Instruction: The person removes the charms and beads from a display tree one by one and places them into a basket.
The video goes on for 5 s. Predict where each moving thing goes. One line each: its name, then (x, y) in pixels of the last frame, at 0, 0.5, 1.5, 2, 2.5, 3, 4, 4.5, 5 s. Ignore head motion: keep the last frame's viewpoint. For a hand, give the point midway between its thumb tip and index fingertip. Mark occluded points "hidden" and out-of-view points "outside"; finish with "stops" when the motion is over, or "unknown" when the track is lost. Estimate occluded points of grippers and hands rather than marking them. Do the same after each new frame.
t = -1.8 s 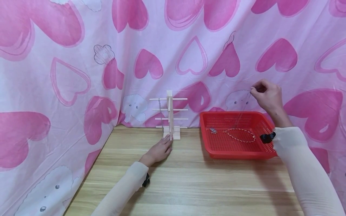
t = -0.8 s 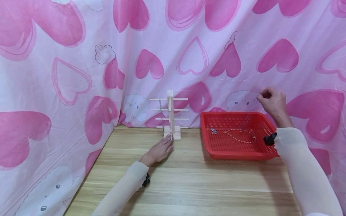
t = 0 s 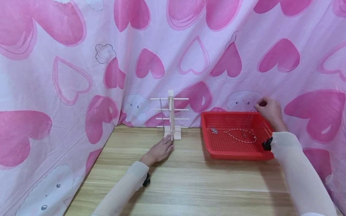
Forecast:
thin silver chain necklace: (249, 123) (247, 125) (244, 132) stops
right hand: (259, 105) (255, 110) (253, 123) (252, 123) (246, 119) (226, 116) (186, 128) (175, 136) (175, 141)

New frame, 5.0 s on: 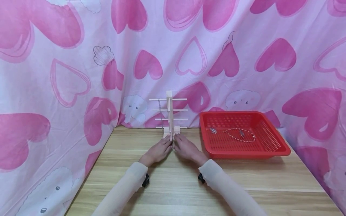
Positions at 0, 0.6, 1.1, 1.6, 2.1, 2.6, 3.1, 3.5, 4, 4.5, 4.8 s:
silver necklace with small round pendant: (161, 115) (161, 115) (161, 115) (161, 115) (161, 115) (161, 115) (161, 116) (160, 115) (160, 116) (156, 115) (153, 116)
left hand: (173, 143) (172, 143) (173, 143) (168, 137) (158, 113) (156, 103) (161, 103) (159, 103) (157, 103) (153, 102) (149, 102)

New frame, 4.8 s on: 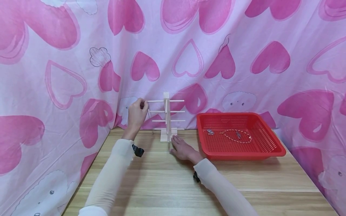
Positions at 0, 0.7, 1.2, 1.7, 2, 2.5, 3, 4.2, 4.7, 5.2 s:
silver necklace with small round pendant: (150, 117) (145, 119) (145, 120) (145, 121) (145, 123) (149, 124) (155, 128) (183, 124) (193, 123) (199, 122)
left hand: (146, 103) (140, 103) (140, 104) (139, 103) (140, 104) (145, 106) (153, 109) (186, 105) (196, 102) (205, 102)

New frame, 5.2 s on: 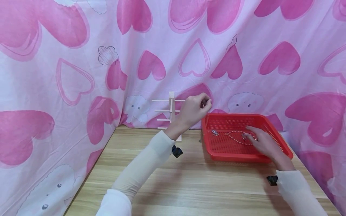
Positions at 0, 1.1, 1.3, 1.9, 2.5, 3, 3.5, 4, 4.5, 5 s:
silver necklace with small round pendant: (204, 122) (214, 119) (216, 119) (218, 121) (220, 123) (220, 127) (217, 130) (217, 132) (216, 137) (216, 140)
left hand: (211, 102) (220, 98) (222, 98) (226, 99) (229, 105) (229, 109) (223, 113) (223, 118) (224, 124) (223, 131)
right hand: (246, 133) (271, 136) stops

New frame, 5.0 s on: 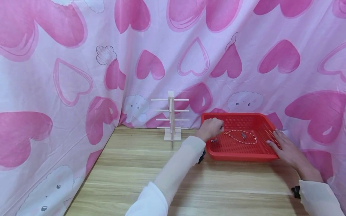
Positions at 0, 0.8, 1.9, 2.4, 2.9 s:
left hand: (223, 131) (222, 138) (222, 138) (218, 133) (206, 130)

